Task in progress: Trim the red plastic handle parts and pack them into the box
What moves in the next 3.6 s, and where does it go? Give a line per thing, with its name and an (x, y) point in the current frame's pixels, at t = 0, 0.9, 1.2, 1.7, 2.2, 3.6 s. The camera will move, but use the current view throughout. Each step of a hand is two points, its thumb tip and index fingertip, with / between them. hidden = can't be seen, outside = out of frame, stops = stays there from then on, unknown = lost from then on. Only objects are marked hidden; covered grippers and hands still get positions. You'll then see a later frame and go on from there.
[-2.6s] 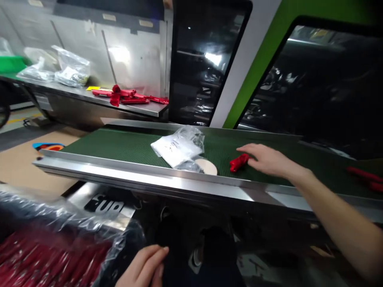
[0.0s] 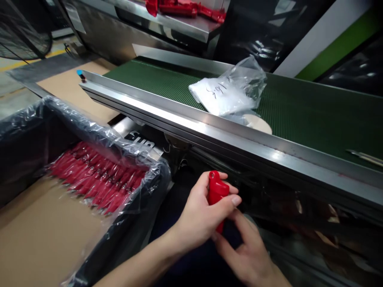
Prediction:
red plastic handle part: (217, 198) (240, 177) (203, 177) (184, 173) (195, 172) (295, 100)
left hand: (240, 197)/(226, 179) (231, 177)/(222, 158) (207, 157)/(196, 152) (196, 160)/(184, 157) (203, 160)/(194, 154) (332, 81)/(313, 81)
right hand: (215, 231)/(213, 208) (250, 204)/(246, 178) (242, 191)/(235, 169) (237, 121)/(237, 117) (251, 105)/(254, 106) (312, 95)/(309, 99)

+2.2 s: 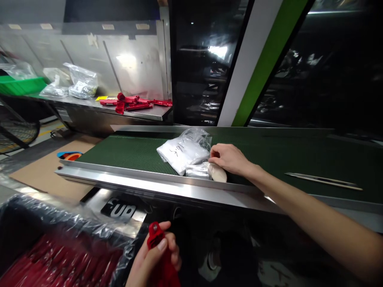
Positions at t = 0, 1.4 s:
red plastic handle part: (162, 257) (229, 156)
left hand: (167, 238)/(166, 226) (243, 142)/(236, 140)
right hand: (208, 159)/(211, 158) (242, 147)/(244, 147)

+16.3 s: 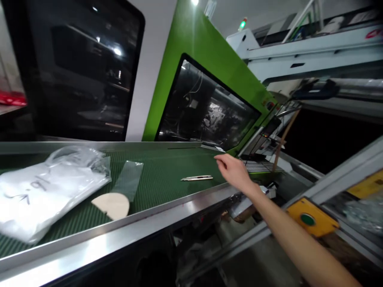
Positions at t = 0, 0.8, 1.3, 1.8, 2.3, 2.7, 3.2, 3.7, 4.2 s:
red plastic handle part: hidden hidden (193, 176) (170, 262) outside outside outside outside outside
slim metal utility knife: (197, 178) (197, 178) (197, 178) (190, 180) (163, 270) (146, 286) outside outside (166, 277)
right hand: (212, 167)/(213, 161) (205, 162)/(206, 157) (183, 177)/(174, 172) (194, 179)/(195, 176) (184, 284)/(156, 286) outside outside outside outside

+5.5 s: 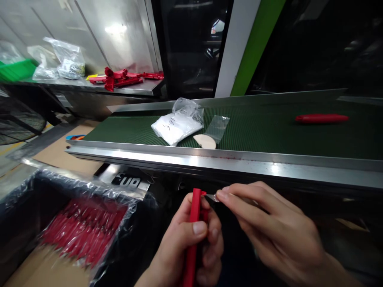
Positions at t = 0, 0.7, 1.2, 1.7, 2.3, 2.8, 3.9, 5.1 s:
red plastic handle part: (193, 237) (194, 249) (197, 251) (198, 263) (188, 210) (218, 180) (252, 133) (255, 147)
red plastic handle part: (322, 119) (322, 119) (322, 119) (322, 119) (322, 119) (322, 119) (322, 119) (229, 211)
slim metal utility knife: (218, 198) (234, 202) (238, 201) (271, 181) (243, 286) (284, 210) (356, 104) (280, 171)
left hand: (206, 220)/(209, 209) (197, 221)/(212, 219) (199, 221)/(216, 224) (200, 225)/(220, 245) (181, 182)/(189, 182) (200, 176)/(200, 170) (249, 121)/(243, 125) (237, 185)/(240, 173)
right hand: (242, 213)/(219, 199) (242, 217)/(222, 207) (242, 215)/(223, 207) (266, 199)/(261, 182) (212, 261)/(201, 247) (254, 198)/(245, 190) (344, 103)/(350, 98) (252, 181)/(244, 178)

